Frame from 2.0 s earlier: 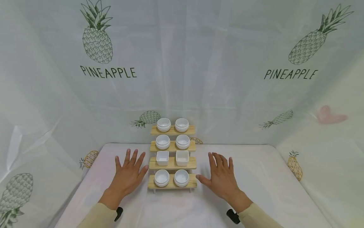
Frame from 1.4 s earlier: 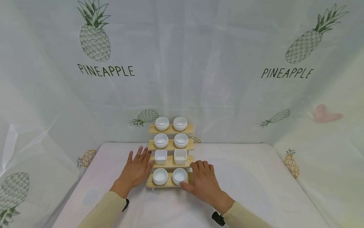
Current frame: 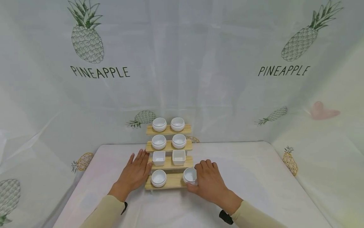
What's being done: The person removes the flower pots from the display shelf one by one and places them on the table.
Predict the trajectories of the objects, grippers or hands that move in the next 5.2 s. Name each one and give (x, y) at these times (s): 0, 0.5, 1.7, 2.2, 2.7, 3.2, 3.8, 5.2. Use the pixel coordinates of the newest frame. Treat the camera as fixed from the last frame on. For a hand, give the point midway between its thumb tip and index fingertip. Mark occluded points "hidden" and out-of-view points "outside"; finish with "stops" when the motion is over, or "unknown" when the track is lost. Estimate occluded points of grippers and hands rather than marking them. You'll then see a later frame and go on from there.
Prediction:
round white flower pot: (190, 175) (212, 161) stops
round white flower pot: (159, 179) (159, 179) (159, 179) (159, 179) (159, 179) (158, 178) (161, 179) (222, 161)
right hand: (193, 181) (214, 165) (212, 164) (211, 161) (180, 176) (160, 184) (162, 185) (228, 165)

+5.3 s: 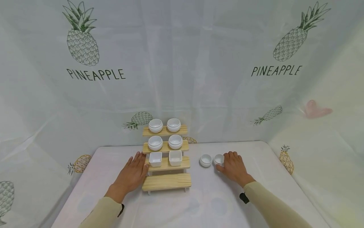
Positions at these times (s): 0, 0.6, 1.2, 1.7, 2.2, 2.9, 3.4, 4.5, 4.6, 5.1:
square white flower pot: (175, 158) (175, 158) (175, 158) (175, 158) (176, 161) (188, 160) (219, 152) (231, 159) stops
right hand: (224, 165) (223, 163) (208, 153) (180, 159) (181, 162) (193, 162) (226, 154) (238, 162) stops

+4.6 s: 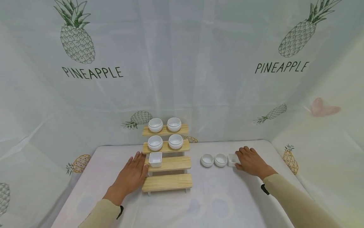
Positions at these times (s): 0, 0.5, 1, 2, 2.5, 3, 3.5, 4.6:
right hand: (240, 162) (240, 161) (236, 157) (202, 156) (172, 162) (158, 162) (159, 162) (165, 165)

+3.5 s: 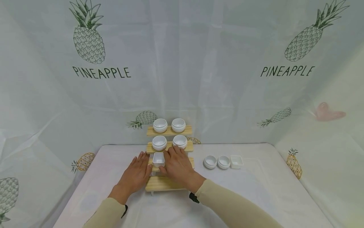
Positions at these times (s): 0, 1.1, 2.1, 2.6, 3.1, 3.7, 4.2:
square white flower pot: (159, 159) (165, 162) (203, 160) (236, 158) (250, 160) (249, 162) (248, 162)
right hand: (163, 162) (169, 165) (208, 163) (241, 160) (256, 161) (255, 164) (254, 163)

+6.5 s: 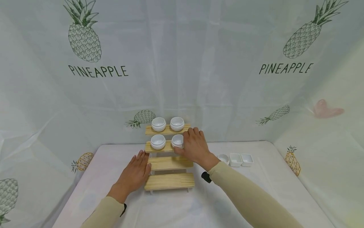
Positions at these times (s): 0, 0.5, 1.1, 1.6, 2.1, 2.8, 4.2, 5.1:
round white flower pot: (177, 141) (181, 142) (194, 147) (208, 161) (210, 172) (211, 175) stops
right hand: (181, 146) (184, 146) (198, 151) (211, 165) (214, 176) (215, 178) (203, 160) (166, 144)

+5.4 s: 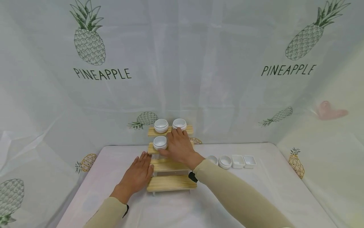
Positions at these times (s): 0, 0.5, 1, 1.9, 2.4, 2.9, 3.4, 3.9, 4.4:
round white flower pot: (160, 143) (160, 143) (161, 144) (187, 150) (210, 156) (225, 165) (230, 172) (229, 175) (228, 175)
right hand: (164, 145) (162, 144) (163, 146) (190, 154) (213, 160) (229, 170) (234, 177) (233, 180) (232, 180)

